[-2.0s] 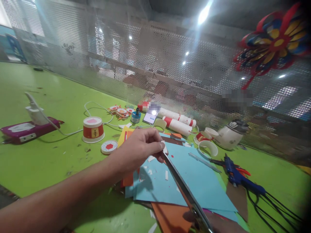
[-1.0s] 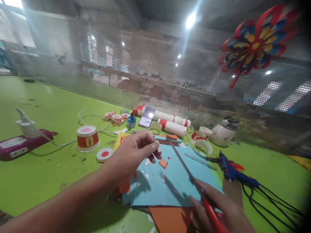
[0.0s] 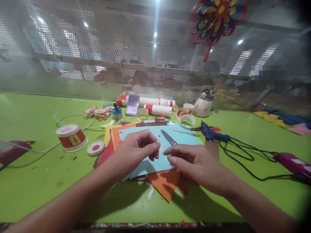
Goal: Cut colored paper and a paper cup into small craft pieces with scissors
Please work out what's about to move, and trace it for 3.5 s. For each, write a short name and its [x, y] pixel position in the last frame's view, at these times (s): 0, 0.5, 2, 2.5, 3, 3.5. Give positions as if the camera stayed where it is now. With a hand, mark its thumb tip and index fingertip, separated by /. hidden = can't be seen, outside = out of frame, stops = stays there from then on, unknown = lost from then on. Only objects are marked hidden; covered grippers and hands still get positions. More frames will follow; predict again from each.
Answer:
red-handled scissors: [173, 142] [173, 142] [173, 142] [173, 142] [173, 142] [181, 150]
small paper cup cutout: [159, 150] [160, 152] [161, 154] [163, 154] [158, 144] [158, 142]
left hand: [162, 145]/[158, 150] [162, 147]/[158, 150] [165, 148]/[159, 152] [165, 149]/[160, 153] [161, 142]/[156, 146] [161, 137]/[156, 145]
right hand: [168, 157]/[163, 159] [163, 157]/[154, 163] [164, 156]/[163, 165] [165, 159]/[166, 165] [175, 156]/[179, 162] [192, 164]/[180, 149]

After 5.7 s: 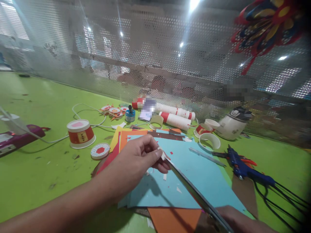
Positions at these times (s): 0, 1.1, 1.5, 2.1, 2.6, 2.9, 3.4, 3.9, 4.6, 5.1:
red-handled scissors: hidden hidden hidden [211, 191] [210, 189] [208, 189] [206, 189] [205, 188] stops
small paper cup cutout: [163, 155] [163, 156] [162, 154] [164, 158] [151, 154] [149, 152] [150, 152] [149, 150] [150, 150] [149, 154]
left hand: [167, 150]/[160, 157] [168, 150]/[159, 157] [167, 148]/[159, 155] [169, 153]/[161, 159] [157, 156]/[153, 158] [150, 156]/[145, 157] [150, 160]/[147, 158] [145, 155]/[144, 156] [146, 150]/[146, 152] [147, 159]/[148, 160]

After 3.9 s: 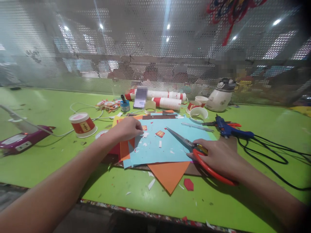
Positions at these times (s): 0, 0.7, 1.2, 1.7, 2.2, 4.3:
red-handled scissors: [193, 147] [193, 147] [192, 146] [192, 147] [192, 147] [206, 131]
small paper cup cutout: [144, 128] [145, 128] [145, 131] [145, 132] hidden [155, 130]
left hand: [141, 132]/[141, 134] [142, 128]/[143, 131] [144, 135]/[145, 137] [145, 135]/[144, 137] [145, 136]/[146, 138] [154, 132]/[155, 130]
right hand: [190, 151]/[193, 146] [190, 150]/[193, 146] [189, 150]/[193, 145] [190, 151]/[193, 145] [192, 151]/[193, 146] [199, 132]/[200, 128]

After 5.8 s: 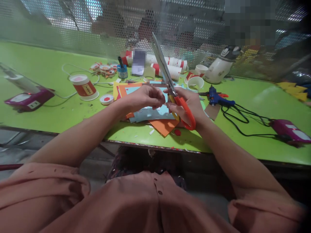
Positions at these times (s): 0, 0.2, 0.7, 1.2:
red-handled scissors: [173, 93] [171, 94] [171, 92] [178, 88]
small paper cup cutout: [165, 102] [164, 102] [164, 100] [166, 92]
left hand: [165, 105]/[164, 103] [163, 105]/[164, 105] [162, 103]/[164, 100] [168, 92]/[167, 97]
right hand: [169, 105]/[164, 95] [166, 105]/[162, 95] [164, 96]/[164, 94] [168, 92]/[168, 85]

